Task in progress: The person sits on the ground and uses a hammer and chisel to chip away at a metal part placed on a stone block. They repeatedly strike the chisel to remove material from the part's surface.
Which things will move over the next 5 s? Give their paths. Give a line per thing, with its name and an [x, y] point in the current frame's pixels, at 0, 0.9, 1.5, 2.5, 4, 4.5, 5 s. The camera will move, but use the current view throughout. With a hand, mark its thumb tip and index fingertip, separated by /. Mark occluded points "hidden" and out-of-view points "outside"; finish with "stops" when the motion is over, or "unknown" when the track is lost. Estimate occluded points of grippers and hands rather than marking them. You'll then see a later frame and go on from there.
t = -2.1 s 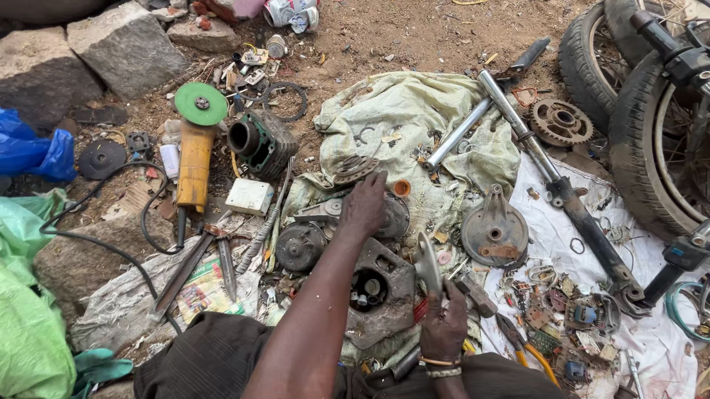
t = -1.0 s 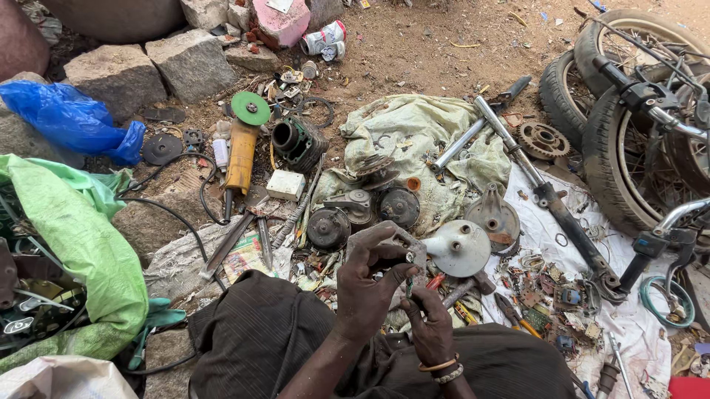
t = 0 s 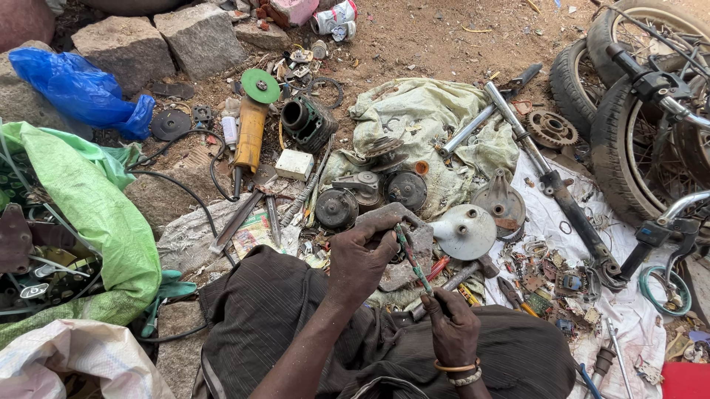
thin metal rod with green coating: [414, 262] [488, 212] [390, 223] [371, 220] stops
heavy steel hammer: [464, 277] [464, 277] [460, 269] [525, 218] [419, 213] [421, 214] [415, 217]
left hand: [396, 233]/[397, 220] [351, 222]/[350, 212] [365, 240]/[365, 240] [347, 235]/[350, 229] [348, 232]/[350, 236] [349, 233]/[347, 241] [349, 229]/[346, 235]
right hand: [425, 299]/[430, 289] [452, 248]/[445, 246] [439, 264]/[442, 261] [475, 241]/[495, 229] [409, 235]/[417, 248] stops

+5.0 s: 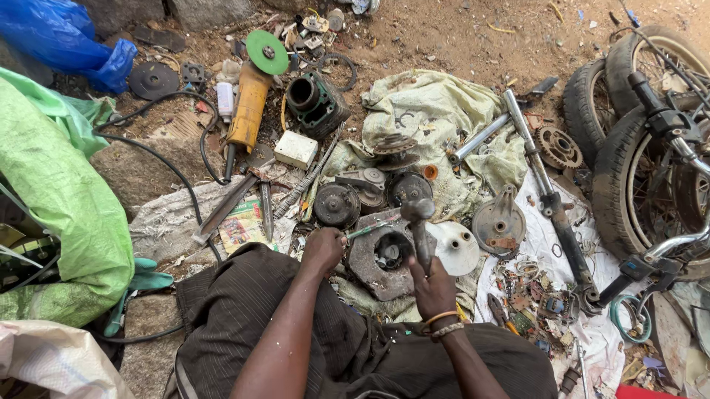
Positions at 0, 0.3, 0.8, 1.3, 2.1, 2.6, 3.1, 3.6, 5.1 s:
thin metal rod with green coating: [371, 228] [369, 227] [366, 225] [364, 221] [382, 197] [365, 229] [459, 287] [462, 285] hidden
heavy steel hammer: [420, 235] [414, 238] [409, 239] [408, 228] [421, 289] [415, 311] [434, 337] [447, 337] [427, 335]
left hand: [346, 236]/[341, 240] [344, 235]/[340, 240] [339, 232]/[337, 231] [338, 231]/[335, 234] [350, 223]/[352, 235] [347, 243]/[338, 254] [441, 334]/[432, 332] [479, 269]/[465, 260] [285, 374]/[271, 377]
right hand: [414, 259]/[419, 272] [406, 256]/[412, 268] [402, 261]/[408, 276] [400, 250]/[407, 267] [415, 305]/[414, 324] [415, 321]/[412, 326] [440, 308]/[426, 303] [451, 311]/[437, 307] [498, 291]/[495, 289]

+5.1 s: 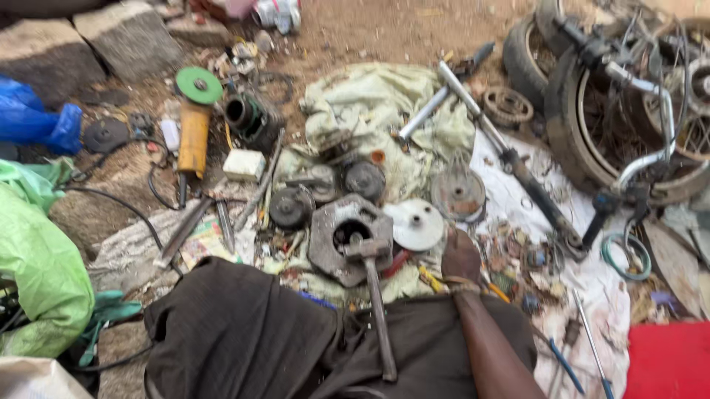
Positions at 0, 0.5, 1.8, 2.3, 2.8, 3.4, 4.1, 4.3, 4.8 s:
thin metal rod with green coating: hidden hidden [482, 220] [431, 235] [434, 229] [386, 229] [340, 194] [334, 186] [341, 189]
heavy steel hammer: [375, 288] [375, 288] [375, 288] [375, 288] [375, 288] [375, 288] [375, 288] [380, 253] [390, 180]
left hand: [249, 325]/[241, 332] [219, 356]/[213, 360] [224, 314]/[218, 299] [255, 314]/[249, 303] [285, 307]/[280, 299] [342, 189]/[351, 182] [315, 182]/[314, 181] [310, 186]/[304, 187] [317, 203]/[314, 203]
right hand: [453, 225]/[453, 226] [453, 235]/[452, 236] [490, 224]/[484, 234] [443, 214]/[444, 225] [448, 212]/[449, 219] [399, 248]/[382, 248] [391, 229]/[400, 221] [389, 260]/[398, 259] [386, 224]/[393, 218]

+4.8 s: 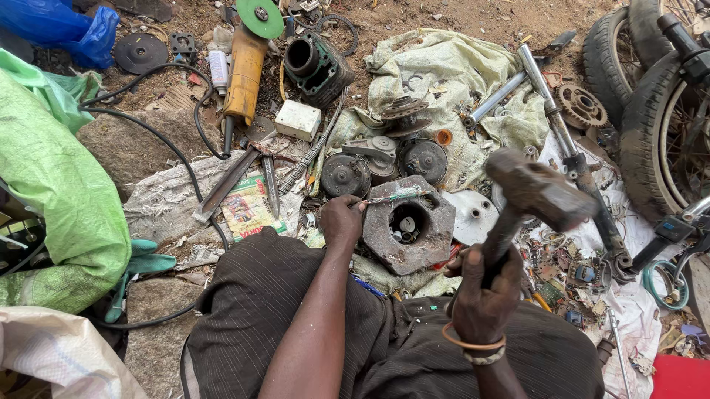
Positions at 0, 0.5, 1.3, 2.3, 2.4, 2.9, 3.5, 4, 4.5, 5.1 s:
thin metal rod with green coating: [393, 196] [395, 199] [389, 199] [376, 199] [380, 198] [386, 198] [386, 193] [384, 192] [381, 196] [384, 199]
heavy steel hammer: [514, 219] [448, 205] [459, 196] [412, 211] [413, 202] [439, 196] [460, 199] [447, 201] [428, 204] [451, 199]
left hand: [364, 207]/[359, 206] [364, 207]/[358, 206] [363, 205]/[359, 204] [358, 201]/[355, 206] [357, 199]/[354, 205] [355, 200]/[351, 206] [354, 198]/[351, 202] [351, 199]/[347, 202] [351, 198]/[348, 204] [346, 194]/[345, 199]
right hand: [473, 260]/[477, 252] [435, 245]/[444, 241] [435, 233]/[441, 237] [408, 231]/[417, 239] [411, 231]/[418, 241] [435, 232]/[445, 239] [437, 229]/[444, 235] [425, 219]/[436, 223] [423, 223]/[433, 231] [447, 221]/[452, 238]

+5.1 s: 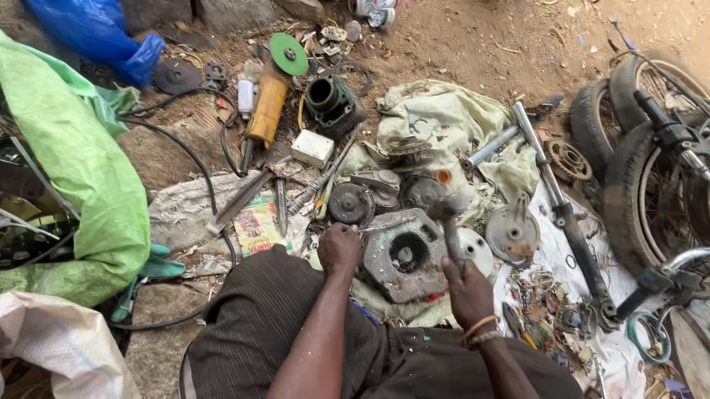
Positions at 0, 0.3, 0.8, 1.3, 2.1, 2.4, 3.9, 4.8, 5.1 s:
heavy steel hammer: [449, 229] [428, 229] [420, 231] [425, 227] [418, 233] [473, 226] [437, 223] [432, 220] [424, 228]
left hand: [350, 219]/[348, 224] [351, 223]/[348, 229] [356, 224]/[351, 228] [357, 225]/[354, 230] [353, 228]/[350, 231] [355, 228]/[350, 234] stops
right hand: [445, 250]/[449, 266] [427, 244]/[431, 254] [421, 259]/[426, 272] [421, 261]/[427, 268] [424, 257]/[432, 269] [453, 260]/[461, 265] [437, 254]/[447, 270] [436, 242]/[440, 266] [424, 245]/[430, 263]

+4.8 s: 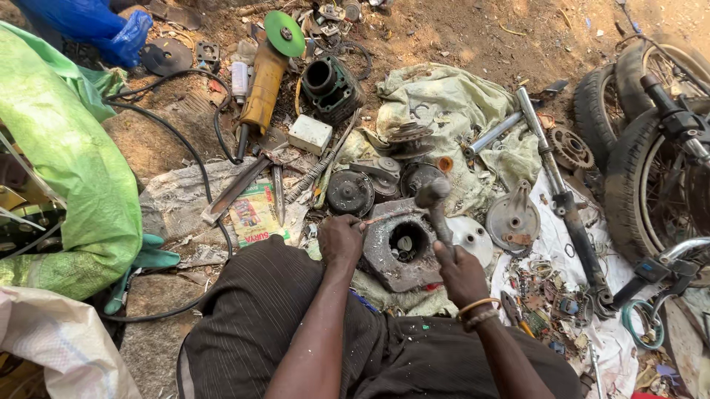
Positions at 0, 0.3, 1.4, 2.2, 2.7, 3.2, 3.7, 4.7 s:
heavy steel hammer: [437, 215] [428, 223] [440, 215] [433, 224] [432, 215] [433, 235] [449, 217] [416, 225]
right hand: [441, 239]/[443, 263] [428, 241]/[433, 258] [437, 250]/[442, 273] [430, 242]/[433, 249] [431, 245]/[438, 270] [435, 252]/[442, 271] [446, 252]/[446, 276] [416, 250]/[425, 278]

